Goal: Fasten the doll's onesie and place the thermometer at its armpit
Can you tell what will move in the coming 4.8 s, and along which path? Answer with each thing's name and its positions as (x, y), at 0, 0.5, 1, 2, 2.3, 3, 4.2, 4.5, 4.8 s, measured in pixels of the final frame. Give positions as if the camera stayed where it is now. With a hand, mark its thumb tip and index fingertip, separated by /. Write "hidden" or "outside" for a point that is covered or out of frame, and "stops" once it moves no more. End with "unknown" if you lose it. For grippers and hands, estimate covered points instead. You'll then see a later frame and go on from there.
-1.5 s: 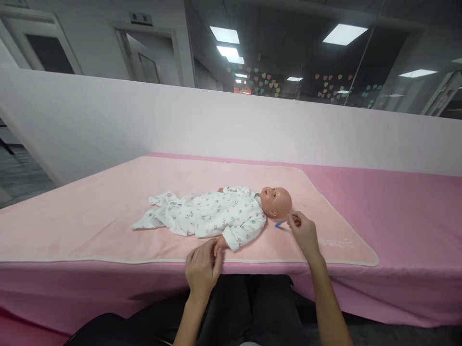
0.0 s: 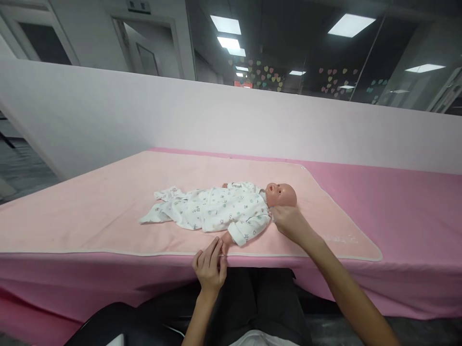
thermometer with blue cap: hidden (312, 205) (285, 222) (290, 212) (288, 225) (289, 231) stops
left hand: (221, 257)/(222, 243) (221, 257)/(222, 243) (222, 257)/(223, 243) (222, 258)/(222, 244) (223, 257)/(222, 244) (255, 193)/(255, 198) (253, 198)/(256, 197) stops
right hand: (271, 214)/(270, 217) (302, 200)/(288, 207) (291, 212)/(283, 219) (287, 218)/(282, 213) (291, 226)/(282, 225) (257, 196)/(248, 187) (259, 199)/(255, 195) stops

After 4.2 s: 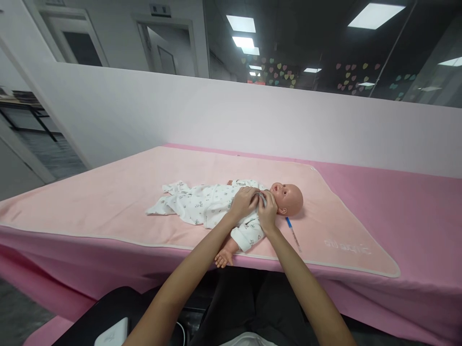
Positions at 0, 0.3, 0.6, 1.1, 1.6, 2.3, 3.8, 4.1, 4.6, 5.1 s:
left hand: (256, 196)/(260, 195) (257, 198)/(261, 194) (257, 199)/(261, 193) (257, 197)/(261, 194) (256, 197)/(261, 194) (256, 196)/(261, 194) (235, 195)/(239, 196) (242, 200)/(244, 199) (242, 199)/(244, 199) (245, 201)/(247, 199)
right hand: (263, 197)/(258, 193) (263, 197)/(260, 192) (263, 197)/(261, 191) (263, 198)/(260, 192) (263, 197)/(260, 193) (263, 197)/(260, 193) (263, 197)/(263, 192) (263, 198)/(259, 193) (253, 203)/(248, 202) (254, 201)/(251, 201)

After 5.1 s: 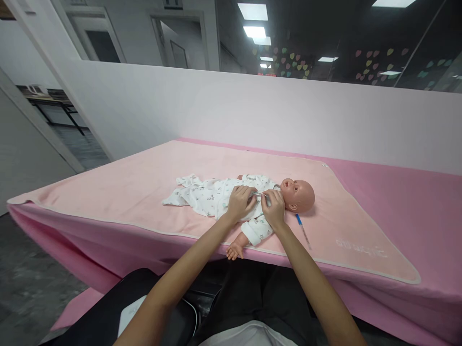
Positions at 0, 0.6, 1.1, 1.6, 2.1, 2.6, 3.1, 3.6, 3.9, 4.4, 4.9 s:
left hand: (255, 195)/(257, 194) (252, 193)/(251, 192) (239, 198)/(236, 196) (237, 196)/(237, 197) (237, 195)/(238, 195) (237, 196)/(240, 195) (240, 197)/(241, 195) (238, 197)/(241, 195) (238, 196)/(241, 195) (237, 196)/(240, 196) (228, 195)/(232, 196)

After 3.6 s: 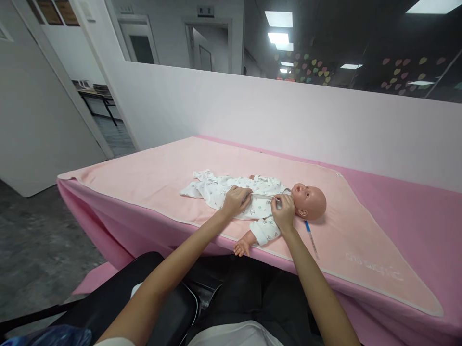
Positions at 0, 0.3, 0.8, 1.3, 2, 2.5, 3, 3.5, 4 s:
thermometer with blue cap: (311, 237) (311, 237) (311, 237) (311, 237) (311, 237) (310, 233) (312, 231) (284, 182) hidden
left hand: (249, 195)/(252, 195) (249, 195)/(252, 194) (248, 195)/(252, 195) (240, 193)/(243, 193) (271, 192)/(272, 189) (262, 177)/(261, 182) (270, 163)/(267, 165) (274, 166)/(270, 166) (271, 172)/(268, 173)
right hand: (275, 199)/(273, 201) (276, 199)/(273, 201) (275, 199)/(273, 201) (276, 199)/(273, 201) (276, 199)/(273, 196) (308, 234)/(309, 229) (325, 240)/(323, 246) (290, 182)/(290, 185) (274, 178)/(279, 178)

